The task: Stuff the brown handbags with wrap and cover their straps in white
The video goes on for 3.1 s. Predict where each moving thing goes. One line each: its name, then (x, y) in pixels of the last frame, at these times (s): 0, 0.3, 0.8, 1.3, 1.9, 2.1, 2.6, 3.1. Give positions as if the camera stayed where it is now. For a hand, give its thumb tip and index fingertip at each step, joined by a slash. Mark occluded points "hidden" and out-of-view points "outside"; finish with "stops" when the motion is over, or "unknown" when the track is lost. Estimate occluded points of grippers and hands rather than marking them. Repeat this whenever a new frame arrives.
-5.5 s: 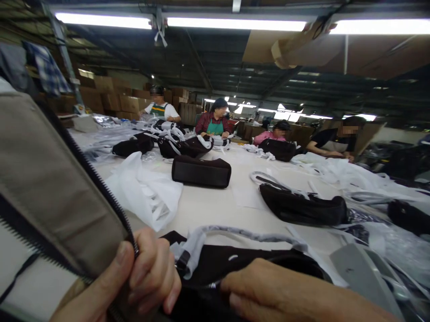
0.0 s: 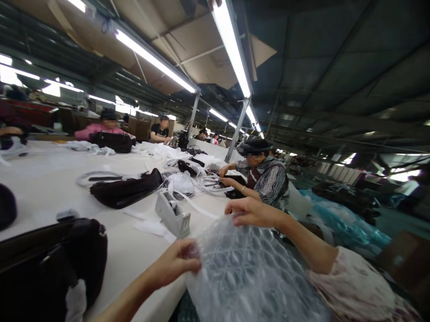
clear bubble wrap sheet: (249, 277) (239, 266) (244, 261) (235, 291) (248, 275) (248, 278) (256, 277) (242, 308)
left hand: (203, 268)/(198, 262) (193, 264)/(189, 262) (186, 267)/(181, 265) (205, 263)/(200, 267) (196, 293)/(195, 284) (192, 298)/(190, 285) (186, 292)/(190, 287) (204, 298)/(202, 305)
right hand: (236, 224)/(227, 218) (235, 210)/(234, 209) (248, 200)/(250, 202) (206, 280)/(199, 249) (247, 228)/(255, 229) (249, 232)/(257, 233) (263, 223)/(273, 226) (237, 256)/(228, 241)

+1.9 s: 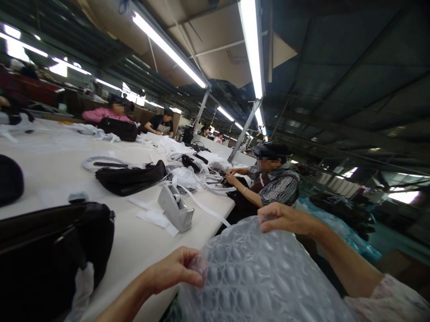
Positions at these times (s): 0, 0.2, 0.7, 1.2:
clear bubble wrap sheet: (259, 277) (257, 280) (264, 280) (247, 309)
left hand: (205, 290)/(202, 280) (200, 294)/(196, 281) (192, 287)/(196, 282) (208, 294)/(207, 301)
right hand: (259, 231)/(266, 232) (259, 235)/(266, 236) (273, 226)/(281, 231) (243, 256)/(233, 241)

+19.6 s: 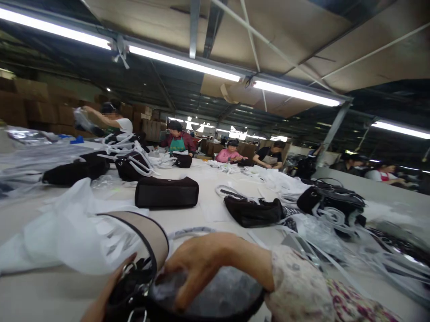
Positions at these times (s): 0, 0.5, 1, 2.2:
dark brown handbag with beige-lined zip flap: hidden (201, 290) (215, 282) (211, 275)
clear bubble wrap sheet: (212, 293) (214, 276) (239, 279) (233, 282)
right hand: (183, 310)/(169, 290) (248, 268)/(250, 268) (261, 262)/(247, 248) (267, 271)/(249, 253)

